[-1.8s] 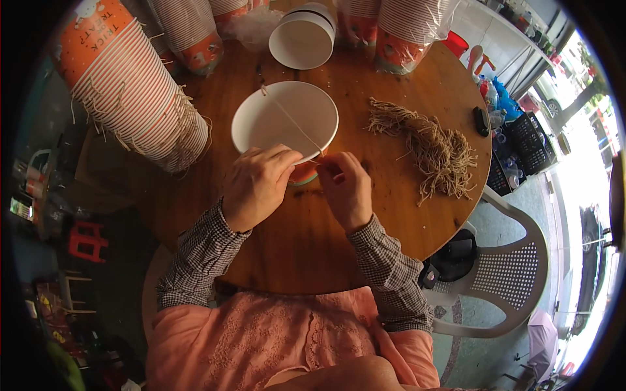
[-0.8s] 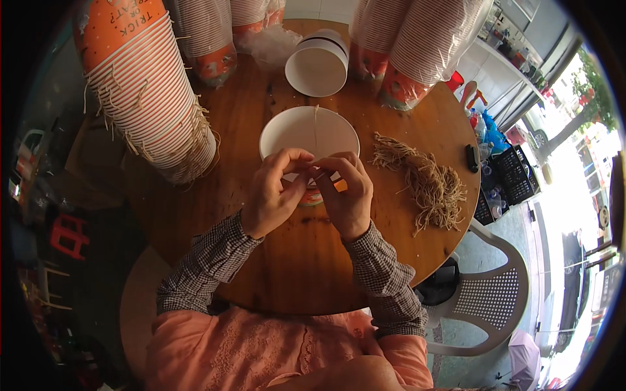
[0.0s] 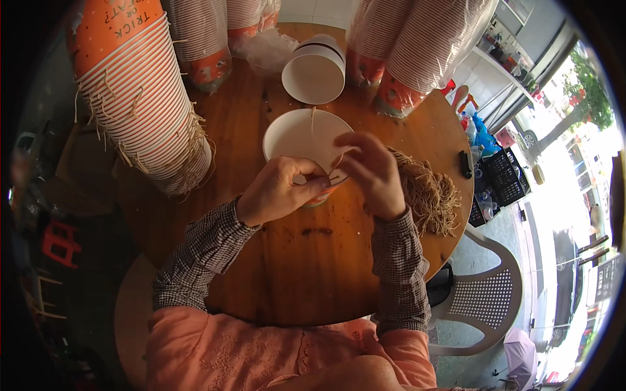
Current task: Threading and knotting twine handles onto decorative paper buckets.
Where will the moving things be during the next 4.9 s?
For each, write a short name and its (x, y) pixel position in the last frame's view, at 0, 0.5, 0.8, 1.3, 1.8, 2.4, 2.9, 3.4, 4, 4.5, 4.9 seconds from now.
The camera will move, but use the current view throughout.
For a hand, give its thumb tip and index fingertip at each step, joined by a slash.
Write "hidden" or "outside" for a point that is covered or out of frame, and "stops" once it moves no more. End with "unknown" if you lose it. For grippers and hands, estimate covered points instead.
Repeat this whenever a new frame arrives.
tan twine strand: (314, 143) (321, 146) (319, 144) (312, 140) (321, 146) (323, 144) (329, 146) (336, 148) (336, 148) (333, 150) (326, 145)
left hand: (326, 182)/(327, 178) (326, 175)/(326, 178) (328, 176)/(330, 177) (316, 170)/(313, 168) (324, 179)/(327, 178) (323, 172)/(323, 171) (321, 176)/(321, 173) (321, 177)/(322, 173) (320, 175)/(322, 173) (323, 180)/(328, 175) (317, 174)/(324, 177)
right hand: (345, 158)/(343, 152) (338, 180)/(339, 166) (336, 179)/(338, 175) (343, 180)/(348, 175) (327, 179)/(329, 171) (330, 173)/(329, 168) (338, 173)/(339, 171) (329, 183)/(333, 182) (333, 181)/(337, 182) (335, 180)/(338, 180) (332, 177)/(333, 174)

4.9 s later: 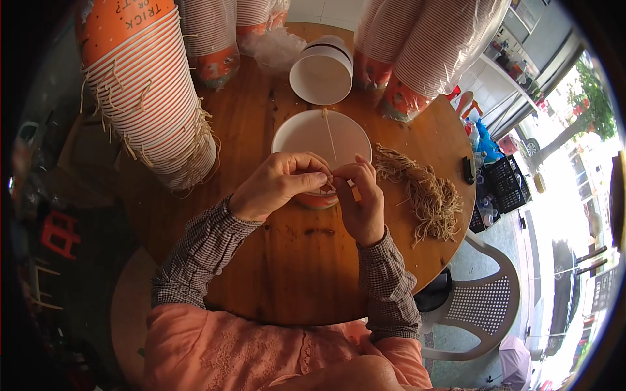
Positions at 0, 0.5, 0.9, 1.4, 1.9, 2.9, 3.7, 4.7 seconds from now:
orange trick-or-treat paper bucket: (322, 152) (323, 153) (329, 160) (329, 160) (328, 160) (330, 157) (334, 163) (341, 176)
tan twine strand: (333, 147) (327, 147) (340, 156) (340, 157) (337, 155) (345, 157) (348, 157) (372, 184)
left hand: (323, 175)/(329, 178) (329, 172)/(332, 176) (330, 177)/(331, 178) (333, 180)/(332, 179) (330, 177)/(335, 178) (328, 180)/(324, 180) (335, 185)/(335, 178) (319, 214)/(316, 212)
right hand: (337, 179)/(338, 176) (338, 181)/(339, 174) (339, 183)/(337, 172) (341, 183)/(340, 172) (336, 185)/(344, 167) (356, 176)/(360, 171) (356, 178)/(354, 172) (414, 157)/(416, 148)

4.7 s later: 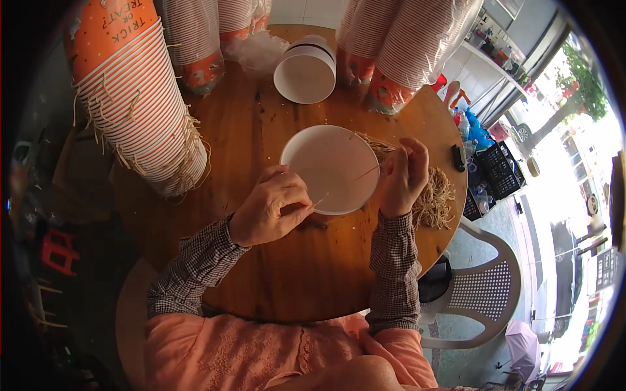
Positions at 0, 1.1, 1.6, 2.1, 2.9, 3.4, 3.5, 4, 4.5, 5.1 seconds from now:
orange trick-or-treat paper bucket: (330, 171) (273, 41) hidden (109, 12) stops
tan twine strand: hidden hidden hidden hidden (385, 163) (374, 180) (368, 177) (375, 185) (373, 187) (352, 168)
left hand: (310, 209)/(307, 207) (226, 33)/(215, 31) unknown
right hand: (400, 147)/(401, 138) (319, 195)/(316, 182) (307, 200)/(303, 190) (314, 194)/(310, 186) (372, 162)/(373, 160) (335, 172)/(335, 170) (332, 175)/(332, 170) (336, 179)/(336, 178) (331, 181)/(332, 178) (392, 164)/(394, 160)

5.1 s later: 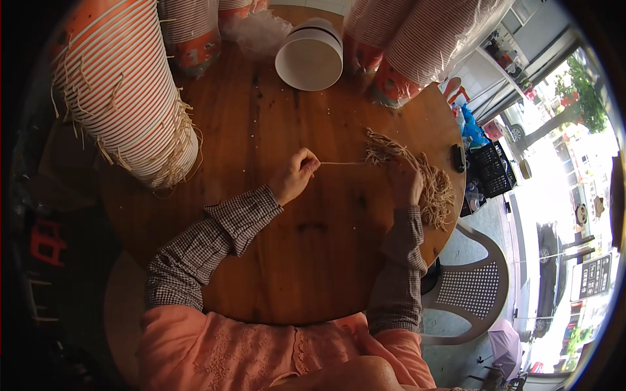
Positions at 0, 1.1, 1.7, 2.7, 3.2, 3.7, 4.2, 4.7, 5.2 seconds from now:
orange trick-or-treat paper bucket: (308, 63) (308, 63) (307, 64) (307, 73) (303, 98) (300, 117) (313, 120) (319, 114) (295, 140)
tan twine strand: (354, 163) (379, 180) (376, 178) (366, 133) (366, 133) (374, 183) (369, 193) (384, 193) (362, 195)
left hand: (321, 160)/(317, 164) (326, 167)/(323, 166) (282, 55)/(272, 49) (278, 67)/(270, 58) (264, 102)/(257, 92) (310, 175)/(310, 149) (310, 169)/(308, 150) (328, 164)/(324, 152) (298, 192)/(296, 176)
right hand: (395, 161)/(397, 156) (336, 172)/(337, 171) (337, 153)/(339, 153) (363, 104)/(360, 103) (360, 110)/(354, 110) (330, 168)/(326, 169) (323, 175)/(319, 175) (362, 173)/(357, 170) (314, 192)/(311, 193)

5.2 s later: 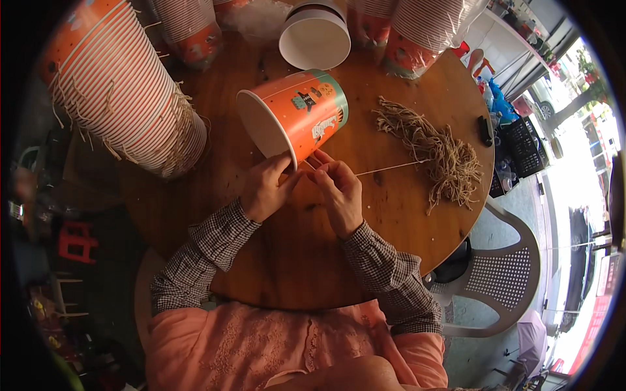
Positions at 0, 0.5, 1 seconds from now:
left hand: (304, 170)/(300, 154) (305, 170)/(301, 150) (309, 178)/(308, 163)

